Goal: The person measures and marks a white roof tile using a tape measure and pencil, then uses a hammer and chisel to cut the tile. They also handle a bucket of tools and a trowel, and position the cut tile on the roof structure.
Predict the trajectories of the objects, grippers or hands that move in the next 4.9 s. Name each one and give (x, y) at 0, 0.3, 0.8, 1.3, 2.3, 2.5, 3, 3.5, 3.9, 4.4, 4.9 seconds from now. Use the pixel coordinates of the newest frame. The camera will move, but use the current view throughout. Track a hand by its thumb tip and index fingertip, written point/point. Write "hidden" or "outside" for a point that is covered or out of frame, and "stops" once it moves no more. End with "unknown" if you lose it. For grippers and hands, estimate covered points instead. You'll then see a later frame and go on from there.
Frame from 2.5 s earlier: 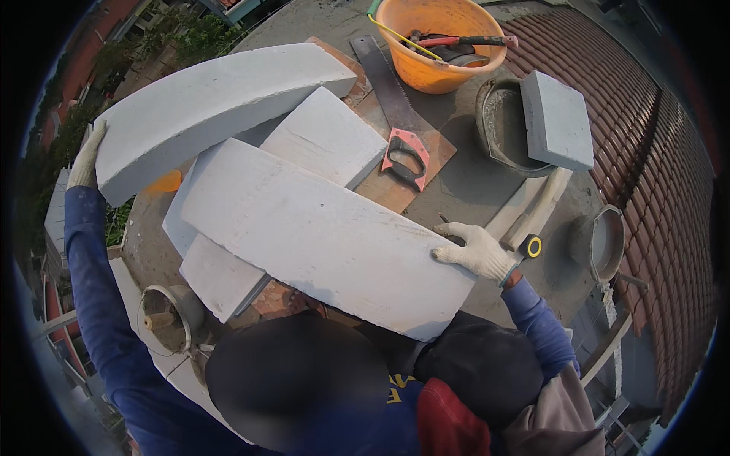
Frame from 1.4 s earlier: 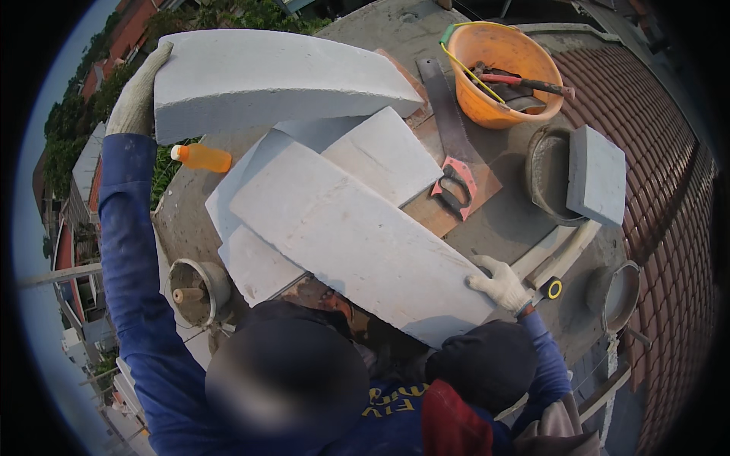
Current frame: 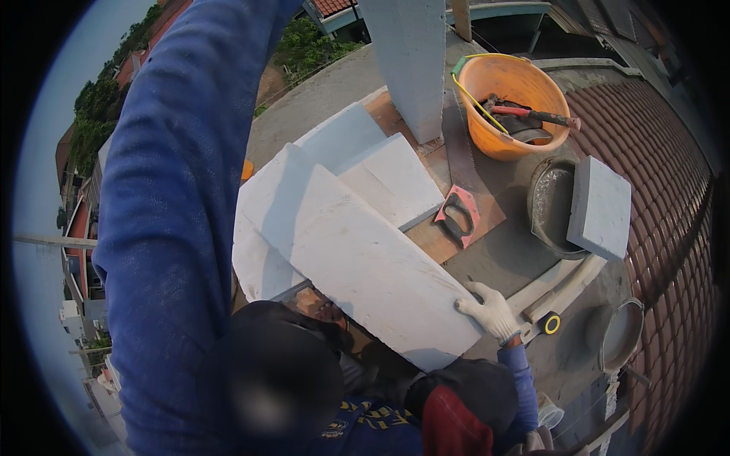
long white concrete block: (408, 51) (386, 18) stops
long white concrete block: (359, 260) (347, 261) (357, 254) (344, 247) (353, 243) (353, 241) (339, 233) (346, 225) stops
small square white concrete block: (601, 209) (601, 209) (601, 209) (601, 209) (601, 209) (599, 206) (612, 204) (256, 100) (250, 119) (307, 143) (279, 150)
dark pencil: hidden hidden (465, 272) (444, 292) hidden hidden hidden hidden hidden hidden hidden
left hand: outside outside (280, 202)/(243, 177) (295, 173)/(261, 145) (287, 174)/(261, 148) (289, 176)/(265, 150) (291, 171)/(266, 149) (198, 116)/(222, 104) (214, 121)/(213, 129) (279, 147)/(282, 154) (270, 194)/(275, 186)
right hand: (457, 305)/(466, 288) (454, 304)/(462, 286) (455, 303)/(463, 282) (429, 321)/(440, 303) (626, 253)/(615, 261) (626, 231)/(614, 232) (640, 256)/(628, 246) (313, 77)/(345, 77) (352, 125)/(379, 89) (491, 297)/(508, 276) (446, 325)/(455, 301)

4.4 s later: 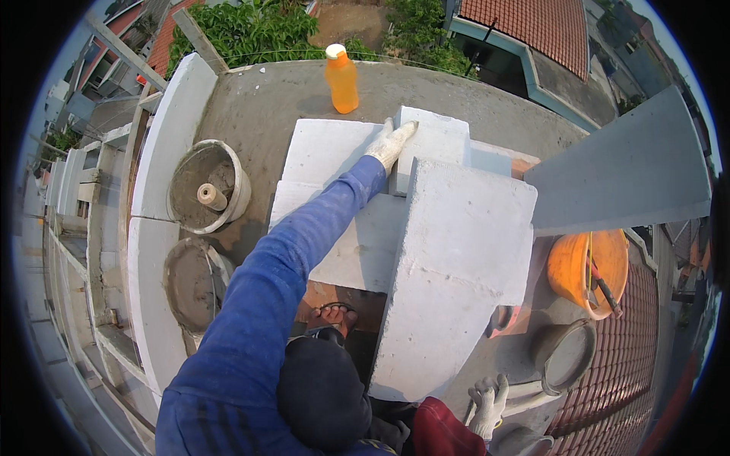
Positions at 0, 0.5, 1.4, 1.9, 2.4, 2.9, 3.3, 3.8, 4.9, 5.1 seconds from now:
long white concrete block: (456, 274) (447, 273) (438, 220) (428, 208) (435, 194) (433, 203) (429, 207) stops
dark pencil: hidden hidden hidden hidden (383, 114) (540, 164) (549, 245) (553, 269) (498, 263) (501, 261)
left hand: (409, 120)/(390, 120) (392, 176)/(386, 161) (380, 60)/(397, 67) (392, 64)/(407, 76) (392, 66)/(407, 81) (395, 66)/(387, 75) (397, 68)/(369, 68) (513, 296)/(533, 265) (340, 69)/(328, 46) (349, 75)/(303, 48)
right hand: (487, 387)/(500, 374) (430, 383)/(442, 364) (483, 326)/(495, 316) (461, 316)/(484, 312) (341, 155)/(386, 107) (492, 157)/(524, 155) (508, 244)/(542, 233) (547, 266)/(565, 260) (460, 280)/(503, 246) (465, 279)/(505, 244)

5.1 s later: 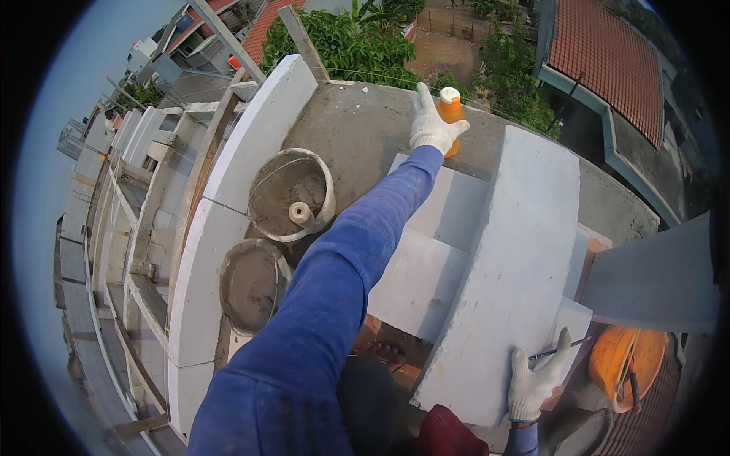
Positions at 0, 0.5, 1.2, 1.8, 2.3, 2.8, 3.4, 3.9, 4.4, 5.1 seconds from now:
long white concrete block: (656, 279) (656, 279) (656, 279) (656, 279) (691, 275) (686, 274) (699, 323) hidden (496, 296) (461, 293)
orange bottle with white cap: (452, 120) (417, 108) (332, 104) (339, 117) stops
dark pencil: (559, 348) (558, 354) (556, 352) (575, 358) (634, 343) (677, 325) hidden hidden hidden (564, 242)
left hand: (465, 127)/(424, 86) (430, 103)/(405, 95) (354, 107)/(319, 109) (467, 148)/(431, 133) (536, 334)/(552, 279) (538, 337)/(555, 287) (539, 337)/(556, 288) (613, 361)/(625, 282) (485, 240)/(492, 235) (449, 222)/(456, 227)
right hand: (522, 356)/(567, 332) (520, 362)/(567, 336) (513, 359)/(563, 338) (552, 348)/(585, 340) (666, 295)/(682, 323) (672, 283)/(683, 312) unknown

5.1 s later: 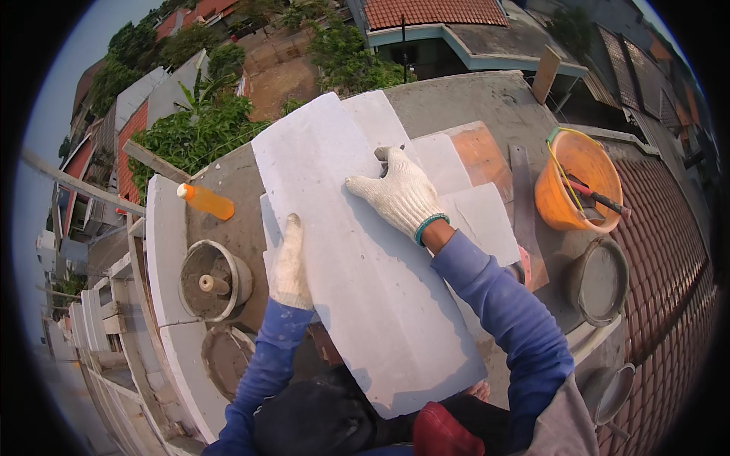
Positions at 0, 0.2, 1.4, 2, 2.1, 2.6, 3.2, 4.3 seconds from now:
long white concrete block: (359, 256) (362, 261) (362, 262) (364, 241) (363, 240) (368, 235) (364, 236) (359, 257)
dark pencil: (394, 156) (390, 158) (496, 326) (486, 321) (485, 322) (485, 323) (481, 326) (488, 324)
left hand: (290, 216)/(313, 215) (298, 218)/(319, 217) (296, 200)/(311, 197) (306, 181)/(313, 179) (305, 182)/(312, 180) (308, 178)/(319, 177) (304, 184)/(312, 183) (306, 180)/(307, 181)
right hand: (348, 184)/(384, 156) (351, 189)/(384, 158) (462, 356)/(481, 328) (465, 345)/(476, 321) (466, 345)/(475, 321) (466, 344)/(476, 321) (462, 349)/(472, 324) (459, 346)/(475, 324)

